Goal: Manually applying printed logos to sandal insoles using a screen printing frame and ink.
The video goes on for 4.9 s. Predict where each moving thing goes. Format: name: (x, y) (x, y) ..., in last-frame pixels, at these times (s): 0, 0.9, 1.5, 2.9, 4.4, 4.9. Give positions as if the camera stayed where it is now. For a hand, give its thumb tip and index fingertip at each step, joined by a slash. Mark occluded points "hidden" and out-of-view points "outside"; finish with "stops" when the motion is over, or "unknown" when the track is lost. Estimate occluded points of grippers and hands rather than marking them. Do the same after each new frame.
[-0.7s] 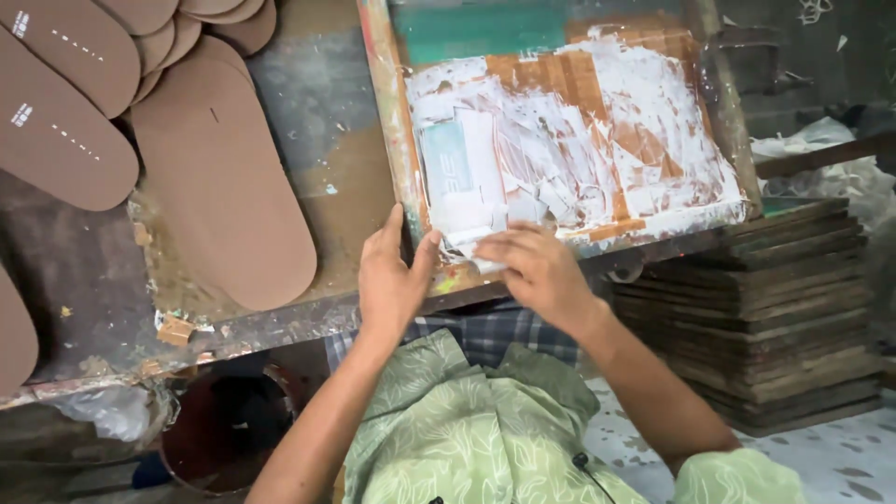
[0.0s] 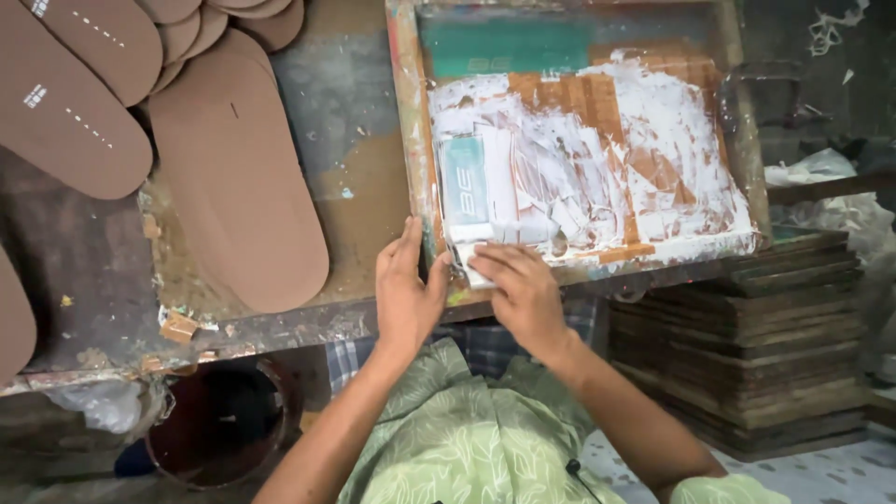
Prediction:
wooden screen printing frame: (577, 140) (745, 100) hidden (730, 152) (578, 138) (670, 128)
small ink-covered squeegee: (476, 263) (835, 166) hidden (830, 227) (480, 265) (764, 240)
brown sandal insole: (241, 175) (241, 175) (254, 167) (464, 129) hidden (455, 139)
left hand: (446, 257)/(413, 217) (354, 38)/(347, 51) (329, 259)/(314, 225) (532, 259)/(516, 183) (449, 256)/(417, 215) (423, 146)/(406, 146)
right hand: (500, 279)/(477, 253) (840, 256)/(857, 238) unknown

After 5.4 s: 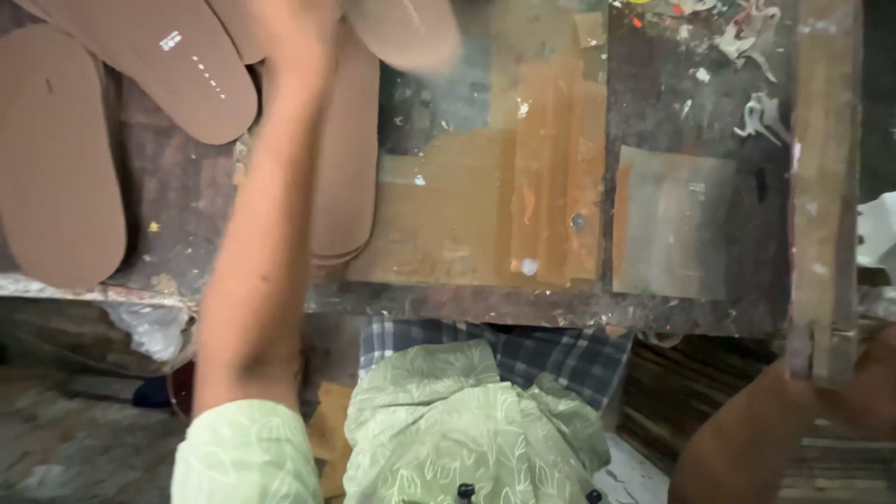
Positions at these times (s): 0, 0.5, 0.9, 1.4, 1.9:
wooden screen printing frame: (808, 200) (834, 209) (836, 224) (831, 234) (670, 187)
small ink-covered squeegee: (884, 290) outside outside outside (582, 289)
brown sandal insole: (343, 154) (360, 135) (530, 132) (560, 156) hidden
left hand: outside/(322, 9) (402, 241)/(400, 216) (588, 255)/(573, 189) (593, 328)/(591, 258) (518, 251)/(486, 212)

